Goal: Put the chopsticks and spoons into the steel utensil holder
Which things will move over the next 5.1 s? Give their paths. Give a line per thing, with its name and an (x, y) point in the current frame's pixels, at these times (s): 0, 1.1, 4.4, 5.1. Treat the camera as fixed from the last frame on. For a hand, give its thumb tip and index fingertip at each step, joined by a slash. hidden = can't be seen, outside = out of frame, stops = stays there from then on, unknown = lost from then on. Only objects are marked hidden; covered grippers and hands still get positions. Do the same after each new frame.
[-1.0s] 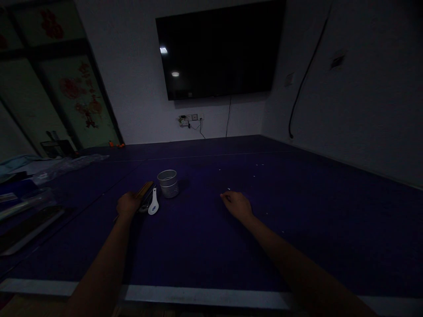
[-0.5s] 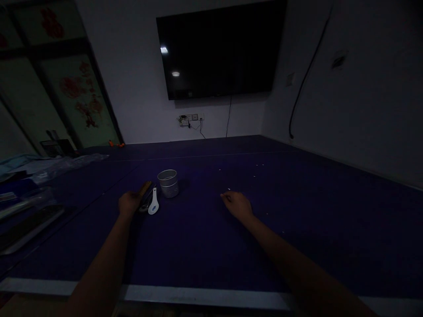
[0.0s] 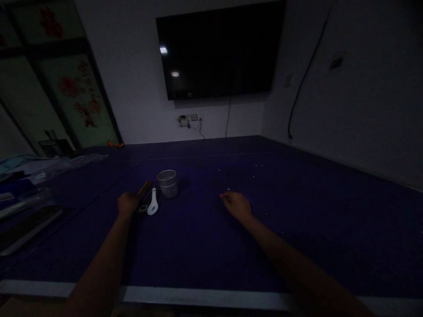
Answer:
bunch of wooden chopsticks: (139, 195) (139, 196) (206, 202) (205, 205)
left hand: (141, 196)/(138, 199) (142, 195)/(140, 201) (211, 197)/(208, 200) (203, 199)/(207, 204)
right hand: (221, 196)/(221, 199) (221, 195)/(221, 199) (206, 205)/(202, 205) (207, 206)/(202, 205)

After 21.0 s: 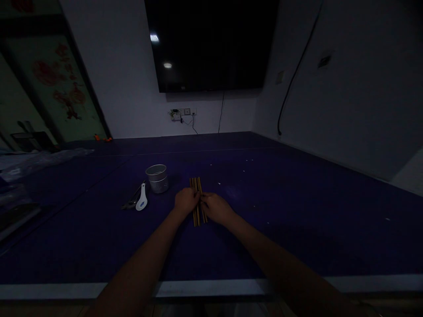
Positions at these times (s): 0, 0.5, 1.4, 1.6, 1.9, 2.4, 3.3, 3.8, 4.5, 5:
right hand: (202, 204)/(197, 204) (203, 203)/(198, 203) (200, 204)/(195, 198) stops

